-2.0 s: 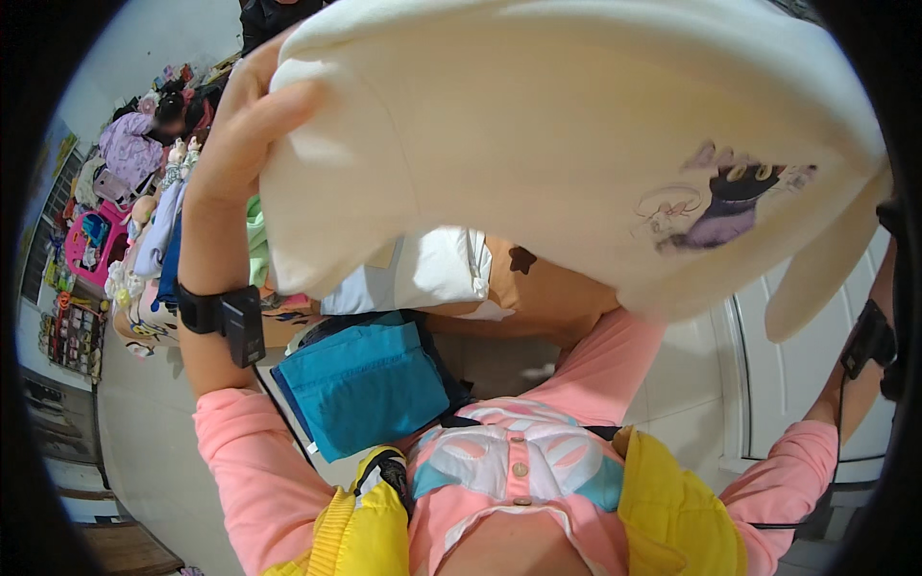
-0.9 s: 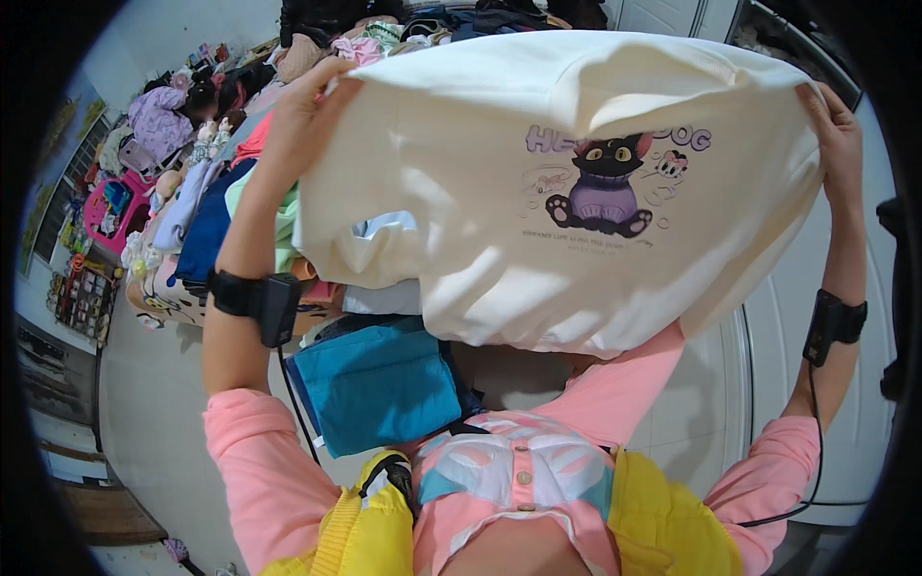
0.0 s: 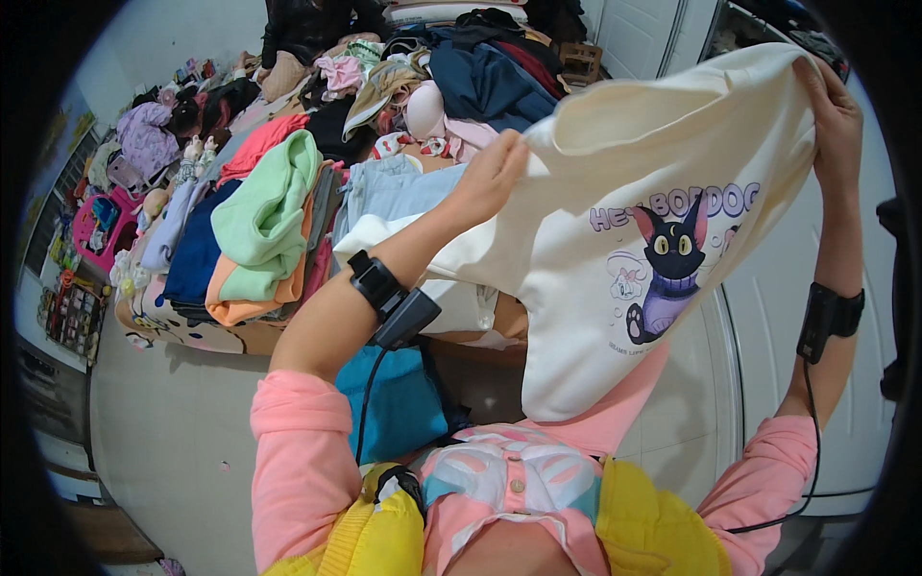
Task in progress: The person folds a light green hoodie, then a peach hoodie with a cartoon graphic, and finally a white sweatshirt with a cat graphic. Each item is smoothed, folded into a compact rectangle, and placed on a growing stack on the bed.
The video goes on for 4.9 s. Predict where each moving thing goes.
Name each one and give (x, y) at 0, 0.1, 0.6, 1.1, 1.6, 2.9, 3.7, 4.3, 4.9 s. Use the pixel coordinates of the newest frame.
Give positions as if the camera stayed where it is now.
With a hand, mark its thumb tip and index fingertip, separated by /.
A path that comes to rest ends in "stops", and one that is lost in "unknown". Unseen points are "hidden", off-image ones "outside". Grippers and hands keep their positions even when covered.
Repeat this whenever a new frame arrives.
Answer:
white sweatshirt with cat graphic: (634, 238) (638, 235) (655, 289) (548, 250) (513, 233) (531, 248) (542, 230) (508, 253) (507, 239)
left hand: (528, 150)/(520, 157) (514, 139)/(506, 153) (429, 256)/(420, 239) (181, 178)/(193, 167) (348, 162)/(341, 137) (406, 306)/(403, 316) (501, 276)/(496, 284) (441, 184)/(460, 198) (408, 161)/(405, 165)
right hand: (795, 66)/(788, 53) (798, 74)/(791, 60) (873, 203)/(875, 186) (874, 217)/(878, 224) (596, 139)/(597, 107) (654, 282)/(646, 282) (616, 262)/(596, 263) (643, 165)/(647, 153) (601, 207)/(601, 200)

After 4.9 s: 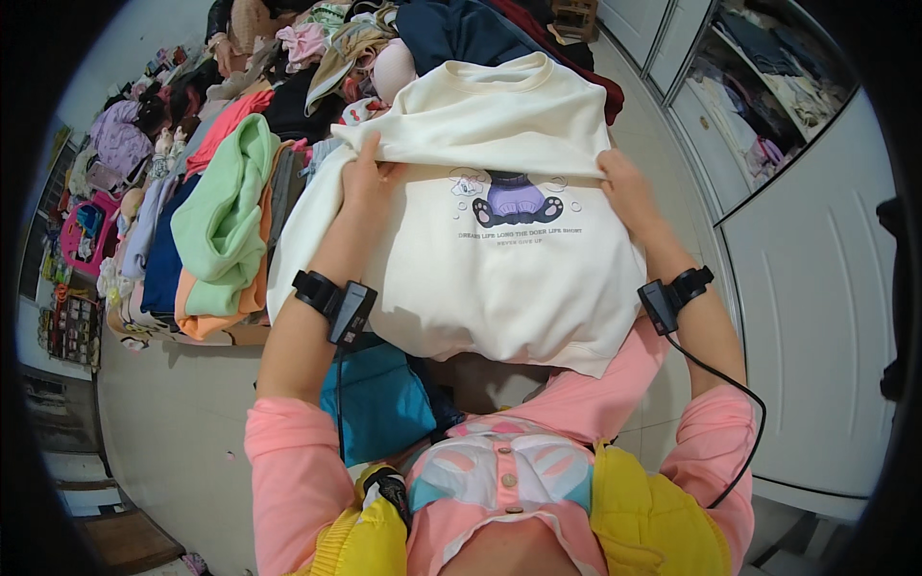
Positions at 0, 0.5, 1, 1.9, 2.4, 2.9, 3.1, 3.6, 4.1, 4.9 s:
white sweatshirt with cat graphic: (497, 216) (499, 221) (492, 221) (478, 221) (479, 239) (484, 227) (484, 227) (484, 227) (484, 227) (509, 219)
left hand: (380, 134)/(380, 137) (376, 146)/(379, 140) (389, 155)/(393, 141) (419, 150)/(438, 157) (420, 188)/(423, 163) (378, 102)/(383, 79) (378, 100)/(381, 84) (285, 72)/(291, 65) (232, 39)/(237, 31) (437, 99)/(419, 86)
right hand: (604, 177)/(604, 169) (588, 177)/(584, 160) (452, 185)/(454, 167) (448, 151)/(449, 156) (457, 171)/(457, 160) (348, 485)/(340, 481) (338, 505)/(335, 501) (291, 450)/(318, 482) (328, 285)/(357, 351) (574, 95)/(579, 74)

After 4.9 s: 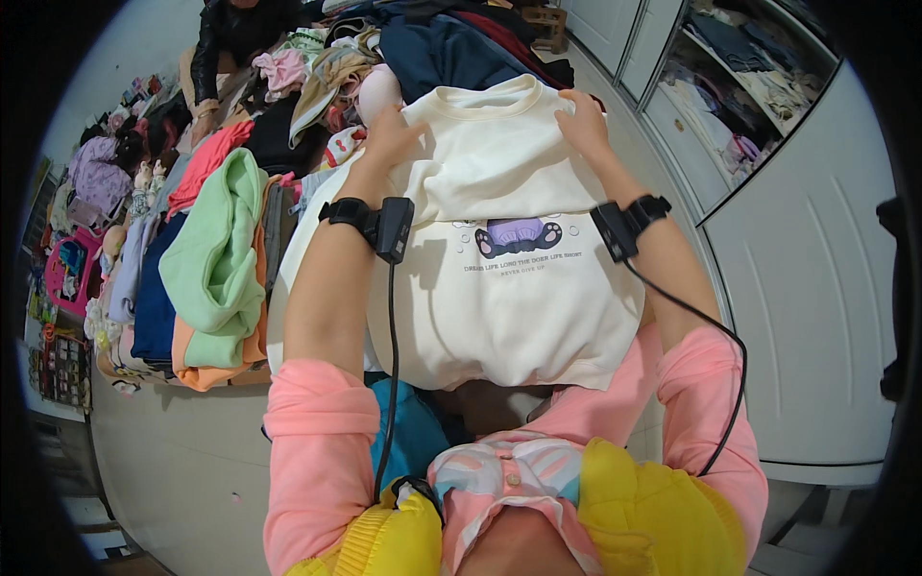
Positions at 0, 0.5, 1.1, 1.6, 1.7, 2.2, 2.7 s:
white sweatshirt with cat graphic: (501, 242) (500, 256) (589, 326) (553, 327) (560, 323) (521, 382) (541, 311)
left hand: (422, 124)/(402, 110) (461, 65)/(467, 51) unknown
right hand: (558, 113)/(562, 90) (563, 124)/(554, 95) (729, 211)/(667, 106) (686, 167)/(628, 104) (692, 157)/(633, 74) (737, 282)/(645, 25) (780, 202)/(762, 105)

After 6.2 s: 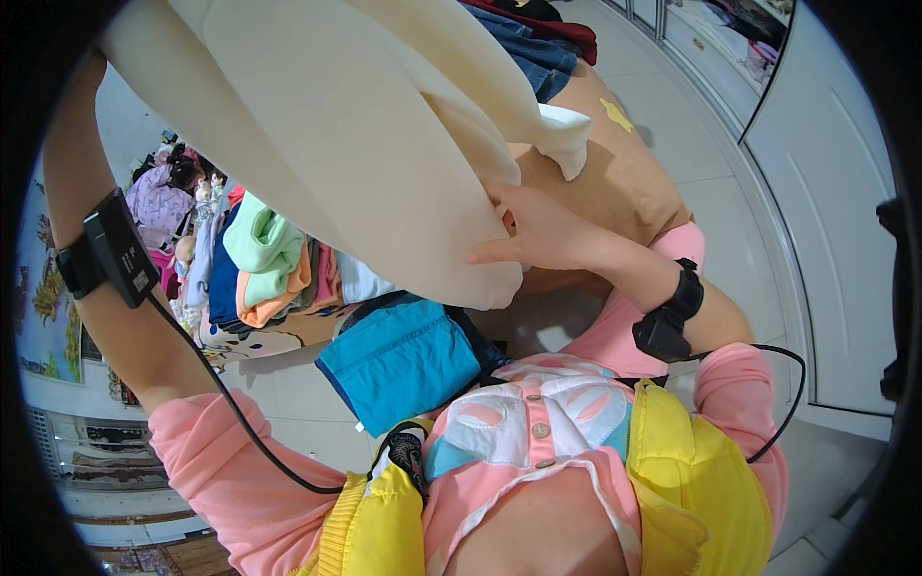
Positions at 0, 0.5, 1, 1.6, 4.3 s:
white sweatshirt with cat graphic: (367, 144) (372, 142) (356, 135) (333, 165) (425, 28)
right hand: (473, 243)/(469, 212) (598, 243)/(577, 220) (557, 193)/(559, 171) (579, 162)/(582, 162) unknown

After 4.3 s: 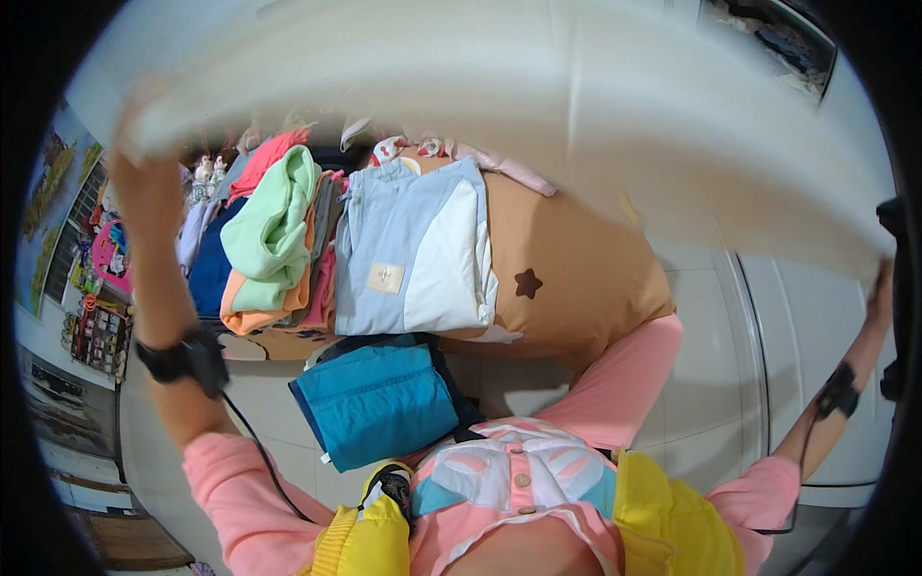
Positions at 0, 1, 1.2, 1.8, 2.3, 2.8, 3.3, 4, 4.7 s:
white sweatshirt with cat graphic: (519, 94) (519, 324) (524, 337) (525, 328) (517, 263) (517, 269) (523, 262) stops
left hand: (160, 108)/(158, 80) (381, 380)/(383, 370) (475, 402)/(475, 374) (521, 415)/(535, 379) (478, 383)/(500, 354) (460, 371)/(479, 346) (485, 357)/(487, 336) (487, 338)/(494, 314) (489, 345)/(492, 332)
right hand: (882, 240)/(881, 238) (837, 451)/(834, 435) (830, 487)/(829, 468) (831, 510)/(823, 483) (637, 49)/(627, 38) (569, 125)/(570, 114) (604, 230)/(614, 216) (578, 354)/(561, 319) (586, 166)/(589, 162)

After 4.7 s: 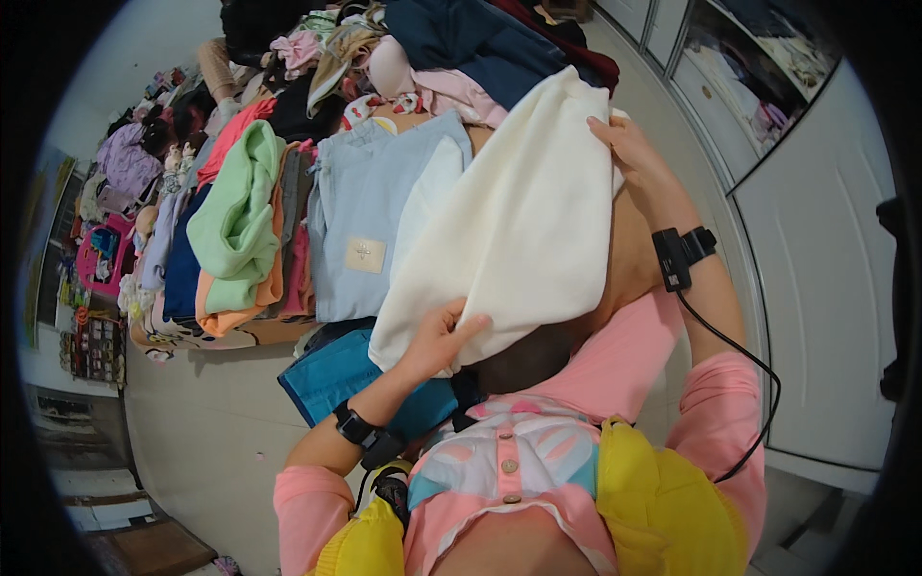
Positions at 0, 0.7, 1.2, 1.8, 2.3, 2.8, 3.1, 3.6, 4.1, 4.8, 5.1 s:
white sweatshirt with cat graphic: (519, 230) (512, 231) (510, 241) (537, 198) (542, 185) (534, 191) (537, 195) (547, 198) (540, 197) (544, 191) (545, 189)
left hand: (486, 323)/(488, 306) (429, 329)/(430, 309) (399, 328)/(422, 322) (446, 240)/(466, 188) (448, 195)/(457, 165) (465, 195)/(453, 192) (461, 205)/(447, 198) (549, 203)/(580, 171) (568, 223)/(603, 207) (525, 162)/(503, 137) (508, 156)/(486, 123)
right hand: (585, 120)/(588, 115) (583, 123)/(605, 106) (519, 318)/(512, 286) (563, 256)/(565, 232) (612, 214)/(617, 180) (584, 216)/(595, 197) (585, 230)/(598, 211) (585, 287)/(595, 271) (559, 286)/(564, 270) (527, 315)/(531, 258) (537, 296)/(533, 258)

